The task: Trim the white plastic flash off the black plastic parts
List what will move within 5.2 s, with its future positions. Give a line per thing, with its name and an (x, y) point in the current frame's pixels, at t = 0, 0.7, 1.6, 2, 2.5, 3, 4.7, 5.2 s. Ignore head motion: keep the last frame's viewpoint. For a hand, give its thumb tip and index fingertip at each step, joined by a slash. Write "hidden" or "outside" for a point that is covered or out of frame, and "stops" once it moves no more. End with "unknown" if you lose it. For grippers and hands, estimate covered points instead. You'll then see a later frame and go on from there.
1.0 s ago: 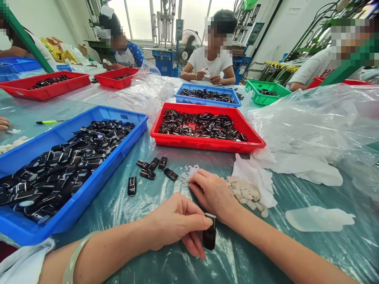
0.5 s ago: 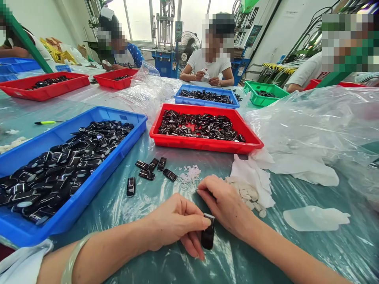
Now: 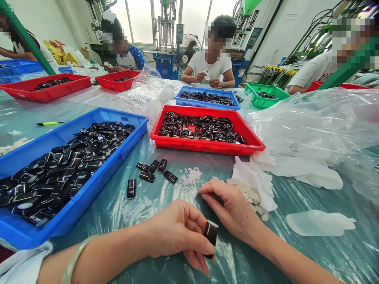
black plastic part: (210, 237) (212, 238) (210, 236) (209, 235) (207, 234) (206, 233) (178, 189) hidden
small white plastic piece: hidden (218, 232) (215, 230) (214, 228) (212, 227) (210, 226) hidden hidden
left hand: (225, 252)/(212, 247) (217, 259)/(216, 253) (205, 248)/(208, 252) (205, 248)/(209, 251) (204, 250)/(210, 255) (204, 246)/(204, 249) (180, 197)/(180, 203) (93, 152)/(90, 147)
right hand: (206, 192)/(201, 198) (219, 221)/(220, 231) (225, 236)/(219, 239) (221, 238)/(211, 231) (218, 238)/(208, 228) (216, 238)/(210, 232) unknown

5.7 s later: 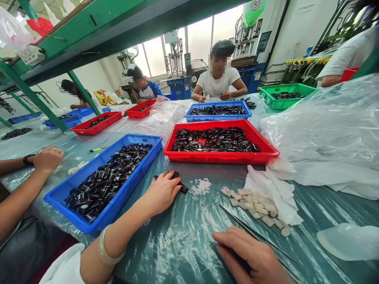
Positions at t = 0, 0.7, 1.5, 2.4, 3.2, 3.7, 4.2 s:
black plastic part: (183, 188) (185, 199) (216, 226) (217, 232) (223, 251) (224, 256) (224, 260)
translucent squeeze bottle: (351, 242) (351, 242) (351, 242) (351, 242) (251, 225) (237, 226) (239, 232)
left hand: (180, 185)/(182, 179) (179, 199)/(182, 207) (217, 214)/(225, 229) (224, 235)/(227, 238) (222, 262)/(233, 261) (222, 267)/(231, 271) (222, 271)/(231, 275)
right hand: (222, 247)/(211, 243) (223, 246)/(212, 244) (226, 242)/(218, 209) unknown

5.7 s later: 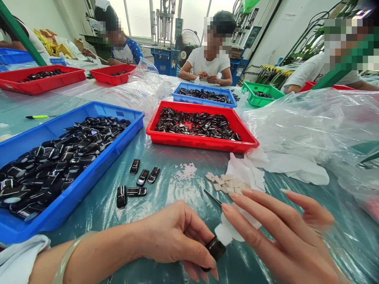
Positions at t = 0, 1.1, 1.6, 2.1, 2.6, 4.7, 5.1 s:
black plastic part: (214, 251) (216, 256) (214, 256) (216, 259) (217, 258) (207, 229) (204, 231)
translucent squeeze bottle: (236, 223) (243, 234) (237, 227) (239, 231) (244, 236) (300, 214) (307, 210)
left hand: (218, 265)/(225, 267) (217, 273)/(225, 271) (217, 272)/(222, 274) (218, 275)/(223, 273) (218, 274)/(226, 272) (213, 243)/(216, 232) (206, 242)/(217, 237)
right hand: (261, 233)/(225, 212) (261, 232)/(231, 219) (259, 239)/(227, 219) (255, 231)/(229, 219) (263, 233)/(232, 222) (290, 217)/(289, 206) (220, 184)/(216, 191)

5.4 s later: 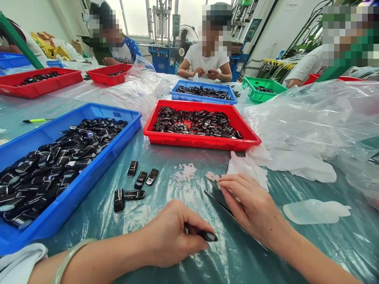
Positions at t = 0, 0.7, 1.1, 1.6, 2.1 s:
small white plastic piece: hidden (218, 224) (210, 228) (211, 231) (208, 228)
left hand: (208, 248)/(219, 245) (206, 240)/(211, 251) (207, 239)/(215, 249) (207, 240)/(215, 246) (203, 239)/(214, 250)
right hand: (225, 189)/(218, 189) (219, 225)/(217, 222) (222, 238)/(206, 232) (223, 238)/(208, 237) (220, 241)/(204, 238)

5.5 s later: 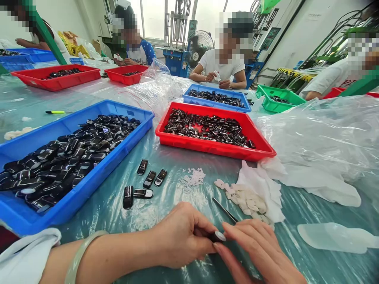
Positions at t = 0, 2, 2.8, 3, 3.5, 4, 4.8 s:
black plastic part: (160, 177) (207, 226) (212, 229) (212, 231) (220, 246) (225, 262) (223, 256)
metal tweezers: (232, 219) (232, 219) (244, 227) (239, 225) (293, 212) (312, 239) (319, 242)
left hand: (217, 249)/(220, 260) (221, 212)/(208, 207) (230, 224)/(214, 229) (227, 224)/(215, 231) (235, 254)/(227, 250) (237, 271)/(238, 270) (235, 262)/(233, 273)

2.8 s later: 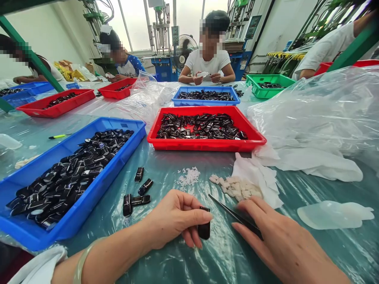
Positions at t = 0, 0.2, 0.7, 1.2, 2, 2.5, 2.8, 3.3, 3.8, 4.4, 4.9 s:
black plastic part: (204, 224) (204, 225) (212, 238) (217, 252) (215, 247) (215, 248) (212, 245) (213, 242) (217, 249) (219, 254) (220, 255)
metal tweezers: (240, 219) (236, 218) (275, 196) (287, 218) (292, 220) (296, 222) (292, 206) (285, 200) (257, 206) (245, 211) (244, 210)
small white plastic piece: hidden hidden hidden hidden hidden (223, 234) (229, 229) hidden hidden hidden hidden
left hand: (217, 216)/(206, 223) (215, 217)/(207, 225) (222, 244)/(219, 242) (225, 259)/(230, 259) (224, 252)/(224, 262) (224, 253)/(226, 257) (223, 253)/(223, 254) (225, 239)/(224, 249) (226, 241)/(223, 257) (230, 246)/(227, 260) (230, 246)/(226, 261)
right hand: (239, 219)/(238, 220) (240, 216)/(244, 228) (250, 206)/(248, 193) (249, 227)/(253, 220) unknown

